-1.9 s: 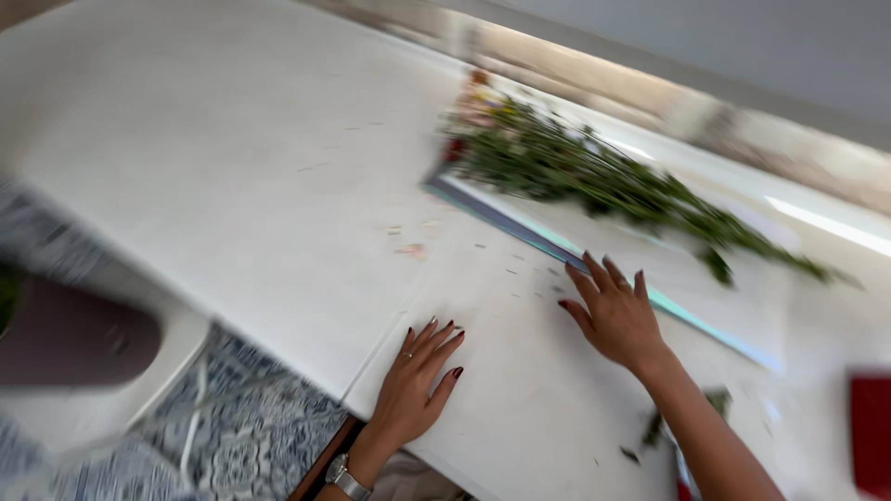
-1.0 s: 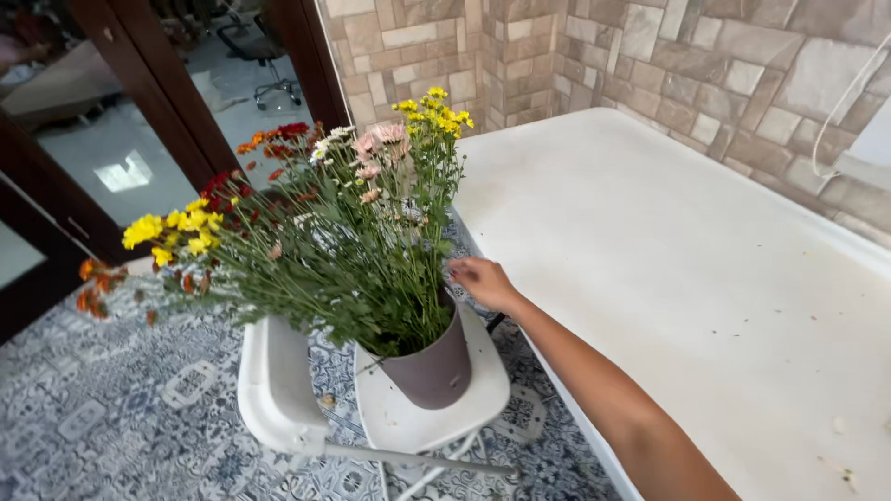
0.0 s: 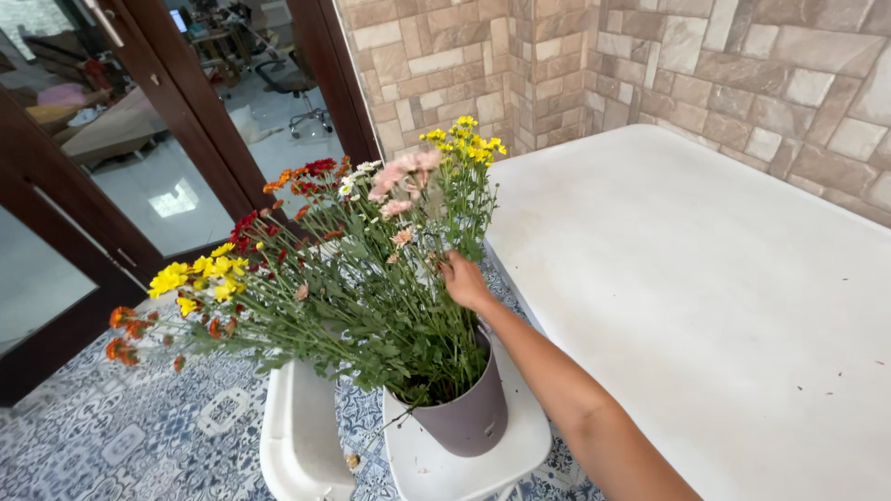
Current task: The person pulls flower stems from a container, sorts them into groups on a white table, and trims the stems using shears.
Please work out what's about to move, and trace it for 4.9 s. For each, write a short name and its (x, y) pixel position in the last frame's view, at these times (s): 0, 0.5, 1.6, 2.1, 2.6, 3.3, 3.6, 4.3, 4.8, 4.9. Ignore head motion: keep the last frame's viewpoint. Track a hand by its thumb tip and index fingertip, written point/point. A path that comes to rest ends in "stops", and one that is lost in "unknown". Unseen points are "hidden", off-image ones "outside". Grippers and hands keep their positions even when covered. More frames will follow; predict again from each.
pink chrysanthemum stem: (429, 250) (448, 246) (423, 212) (427, 193) (403, 199) (699, 309) (743, 429) (751, 420) (751, 369) (731, 344)
right hand: (446, 269)/(447, 258) (461, 282)/(458, 267) (463, 298)/(465, 282) (451, 302)/(464, 272) (451, 325)/(459, 336) (514, 353)/(517, 345) (538, 387)/(535, 381) (554, 374)/(551, 367) (537, 371)/(534, 365) (534, 372)/(534, 365)

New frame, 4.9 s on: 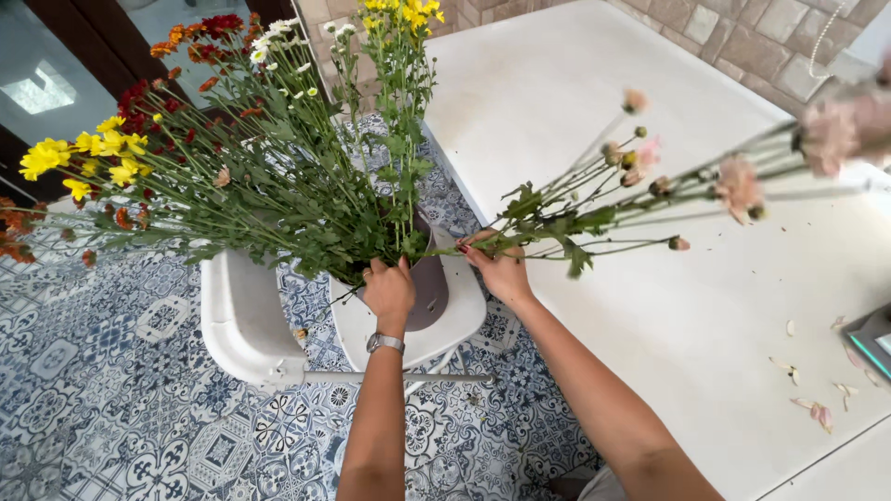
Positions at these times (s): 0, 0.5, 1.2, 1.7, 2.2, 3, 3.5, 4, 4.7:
pink chrysanthemum stem: (633, 209) (485, 100) (480, 83) (822, 364) outside (777, 357) stops
yellow chrysanthemum stem: (404, 118) (404, 118) (404, 118) (404, 118) (404, 118) (404, 118) (404, 118) (385, 132) (381, 115)
left hand: (403, 261)/(396, 275) (404, 239)/(402, 234) (416, 230)/(422, 224) (730, 274)/(729, 261) (885, 431)/(802, 390) (653, 281)/(665, 260) (351, 185)/(338, 180) (405, 209)/(391, 192) (386, 222)/(378, 206)
right hand: (461, 244)/(462, 239) (459, 205)/(456, 201) (560, 199)/(536, 176) outside outside outside unknown

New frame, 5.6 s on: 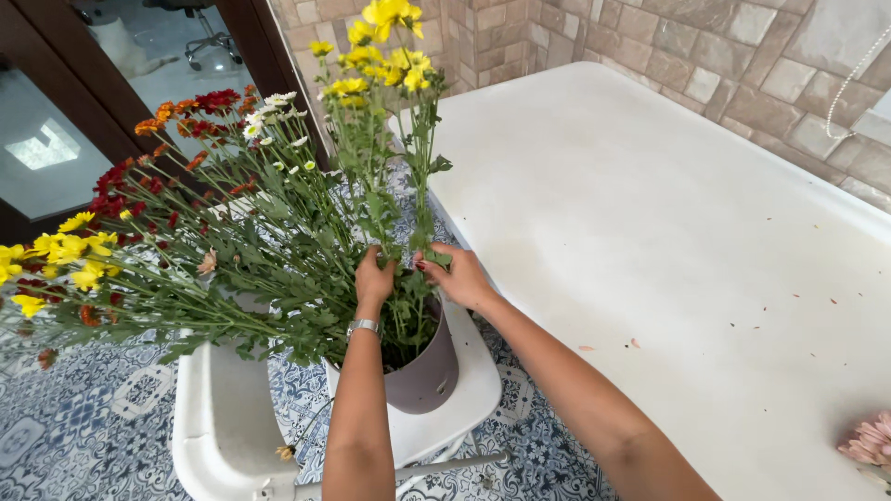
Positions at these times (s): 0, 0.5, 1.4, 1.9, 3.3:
yellow chrysanthemum stem: (411, 174) (379, 206) (420, 205) (542, 160) hidden
left hand: (392, 262)/(382, 250) (386, 240)/(382, 225) (422, 252)/(411, 223) (386, 322)/(382, 303) (744, 364)/(718, 292)
right hand: (411, 272)/(418, 254) (415, 293)/(410, 274) (424, 271)/(441, 297) (492, 230)/(494, 236) unknown

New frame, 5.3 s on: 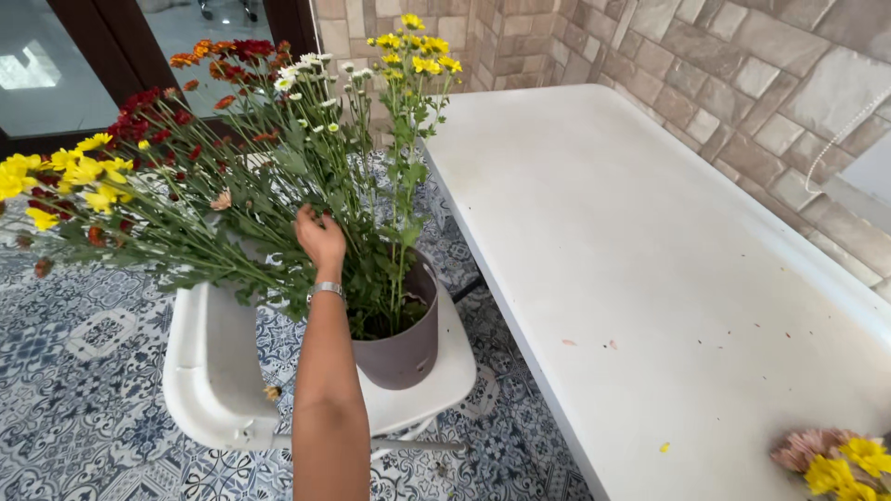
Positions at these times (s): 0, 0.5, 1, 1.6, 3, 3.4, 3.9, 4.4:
dark red chrysanthemum stem: (295, 167) (299, 171) (292, 172) (301, 174) (503, 158) (685, 256) (736, 276) (799, 370)
left hand: (328, 218)/(311, 206) (344, 203)/(301, 198) (336, 222)/(303, 218) (355, 247)/(332, 229) (420, 267)/(431, 248) (402, 308)/(409, 283) (447, 331)/(461, 302) (449, 344)/(453, 305)

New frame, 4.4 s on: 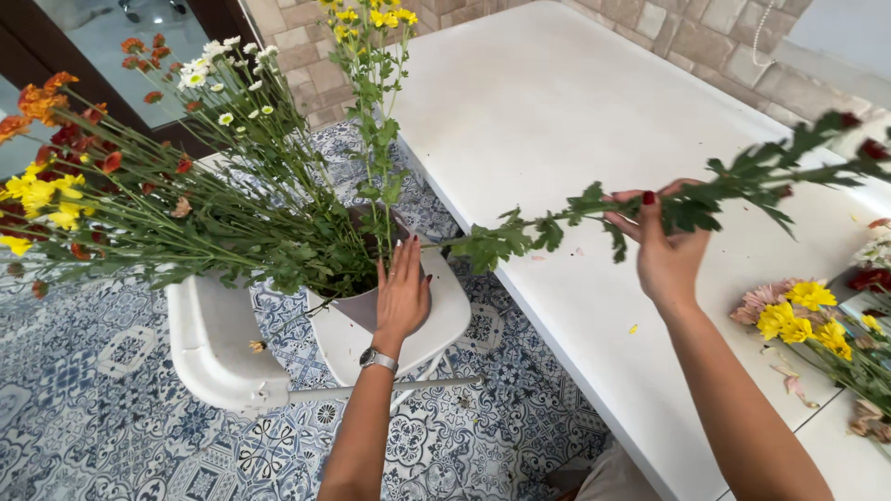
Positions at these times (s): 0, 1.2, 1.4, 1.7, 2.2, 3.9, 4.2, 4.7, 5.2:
dark red chrysanthemum stem: (668, 209) outside outside outside outside hidden hidden hidden hidden
left hand: (421, 275)/(416, 239) (573, 251)/(578, 199) (703, 284)/(717, 231) outside outside (258, 188)/(197, 205) (248, 216)/(215, 214) (257, 224)/(241, 212) (255, 232)/(243, 222)

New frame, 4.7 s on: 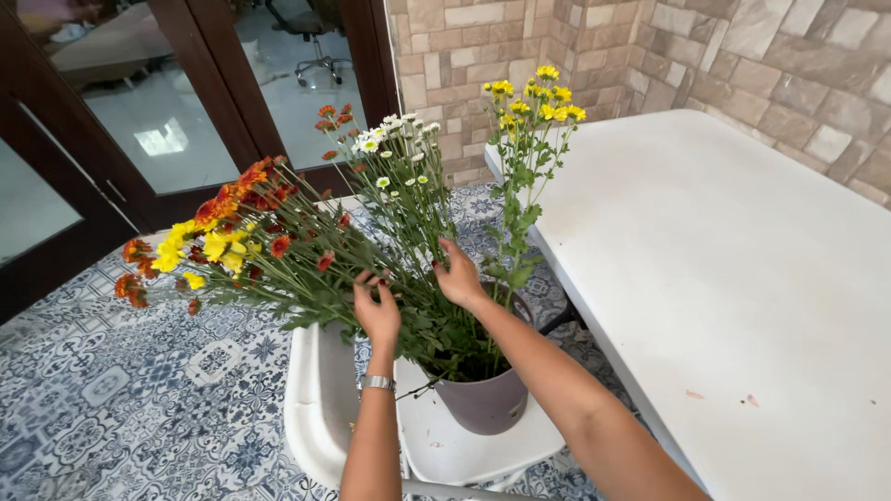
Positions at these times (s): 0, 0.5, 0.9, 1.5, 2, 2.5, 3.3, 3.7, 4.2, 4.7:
white chrysanthemum stem: (437, 209) (437, 209) (437, 209) (441, 228) (468, 259) (534, 282) (793, 350) (878, 478) outside outside
left hand: (384, 286)/(374, 272) (379, 293)/(372, 281) (464, 276)/(464, 255) (438, 314)/(433, 299) (439, 326)/(436, 306) (505, 352)/(509, 346) (517, 382)/(516, 354) (540, 382)/(543, 347) (553, 380)/(554, 344) outside
right hand: (435, 265)/(438, 242) (433, 276)/(438, 264) (430, 306)/(432, 293) (445, 271)/(438, 263) (468, 315)/(463, 319) (513, 341)/(505, 348) (604, 351)/(596, 343) (641, 399)/(626, 384) (720, 374)/(698, 359) (773, 202)/(762, 216)

